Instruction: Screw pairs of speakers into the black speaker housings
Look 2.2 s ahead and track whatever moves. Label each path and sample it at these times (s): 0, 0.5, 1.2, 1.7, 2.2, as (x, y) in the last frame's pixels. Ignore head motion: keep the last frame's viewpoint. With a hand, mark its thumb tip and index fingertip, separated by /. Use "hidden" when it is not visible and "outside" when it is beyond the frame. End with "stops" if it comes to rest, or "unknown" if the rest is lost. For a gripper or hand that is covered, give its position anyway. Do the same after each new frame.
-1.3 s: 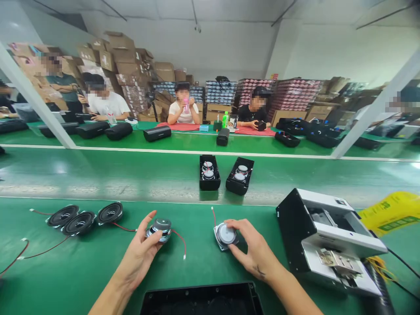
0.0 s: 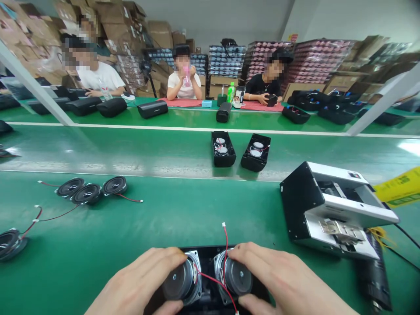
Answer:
round speaker driver with red wire: (234, 276) (225, 278) stops
left hand: (176, 288)/(186, 265) (177, 288)/(193, 277) (185, 286)/(192, 277) (186, 285)/(194, 276) (190, 292)/(193, 278)
right hand: (243, 289)/(226, 268) (224, 298)/(221, 273) (231, 291)/(220, 272) stops

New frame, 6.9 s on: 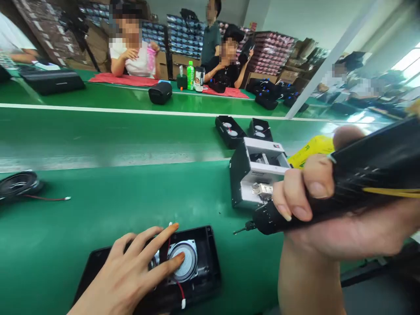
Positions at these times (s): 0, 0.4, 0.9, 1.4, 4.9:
black electric screwdriver with yellow bands: (348, 182) (253, 162) (221, 166) (202, 171) (381, 164)
right hand: outside/(336, 134) (251, 187)/(211, 170) (223, 194)/(196, 191) (213, 205)/(179, 210) outside/(339, 148)

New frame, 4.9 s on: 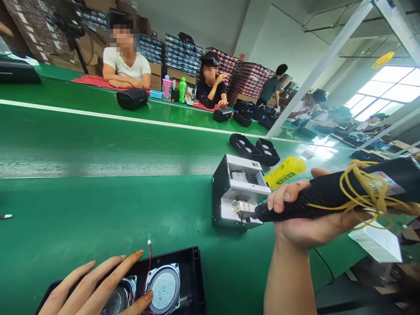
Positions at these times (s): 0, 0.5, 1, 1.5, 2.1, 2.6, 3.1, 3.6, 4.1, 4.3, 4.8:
black electric screwdriver with yellow bands: (341, 191) (340, 187) (306, 214) (180, 232) (167, 225) (148, 238) (153, 231) (134, 237) (139, 231) (182, 218) (232, 214)
right hand: (388, 213)/(309, 172) (380, 206)/(303, 173) (378, 223)/(306, 167) (202, 270)/(170, 192) (189, 241)/(154, 196) (148, 261)/(145, 203) (171, 239)/(137, 210) (149, 267)/(98, 240) (148, 264)/(102, 227) (203, 234)/(149, 199) (266, 215)/(214, 185)

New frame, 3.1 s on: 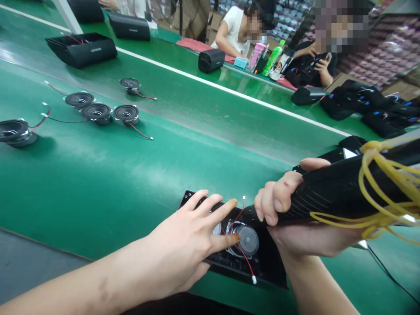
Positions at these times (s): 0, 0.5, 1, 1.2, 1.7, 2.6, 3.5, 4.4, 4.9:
round speaker driver with red wire: (217, 229) (217, 229) (217, 229) (217, 229) (216, 228) (216, 227) (226, 236) (210, 225) (210, 225)
black electric screwdriver with yellow bands: (341, 191) (372, 187) (379, 184) (414, 194) outside outside hidden outside outside
round speaker driver with red wire: (130, 86) (130, 86) (130, 86) (130, 86) (130, 86) (130, 86) (130, 86) (130, 86) (183, 102)
left hand: (210, 263)/(241, 237) (210, 261)/(239, 237) (207, 262)/(240, 238) (206, 255)/(237, 235) (223, 217)/(224, 222) (216, 216)/(222, 219) (230, 229)/(237, 239) (208, 199)/(222, 182) (189, 105)/(185, 97)
right hand: (388, 209)/(306, 164) (391, 224)/(286, 175) (400, 221)/(286, 166) outside/(330, 159) unknown

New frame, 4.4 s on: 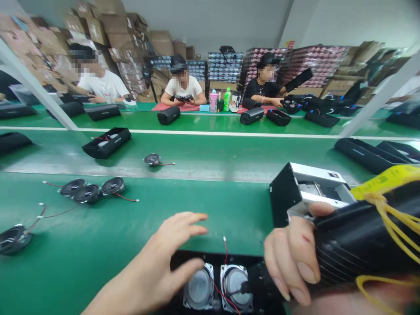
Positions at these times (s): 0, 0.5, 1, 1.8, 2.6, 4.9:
black electric screwdriver with yellow bands: (354, 249) (324, 232) (299, 217) (249, 230) (238, 229) outside
round speaker driver with red wire: (153, 160) (163, 160) (124, 215) (113, 241) stops
left hand: (196, 251)/(204, 229) (170, 159)/(165, 154) (134, 212)/(143, 205) (208, 285)/(206, 257) (244, 298)/(220, 269) unknown

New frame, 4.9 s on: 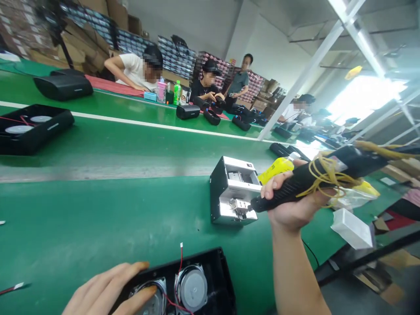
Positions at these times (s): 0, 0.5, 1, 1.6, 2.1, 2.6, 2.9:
black electric screwdriver with yellow bands: (312, 178) (310, 179) (318, 202) (228, 201) (207, 193) (200, 196) (203, 196)
right hand: (351, 186)/(289, 166) (343, 189)/(282, 165) (372, 199)/(314, 165) (219, 244)/(194, 234) (211, 234)/(170, 213) (199, 234)/(173, 218) (204, 221)/(180, 218)

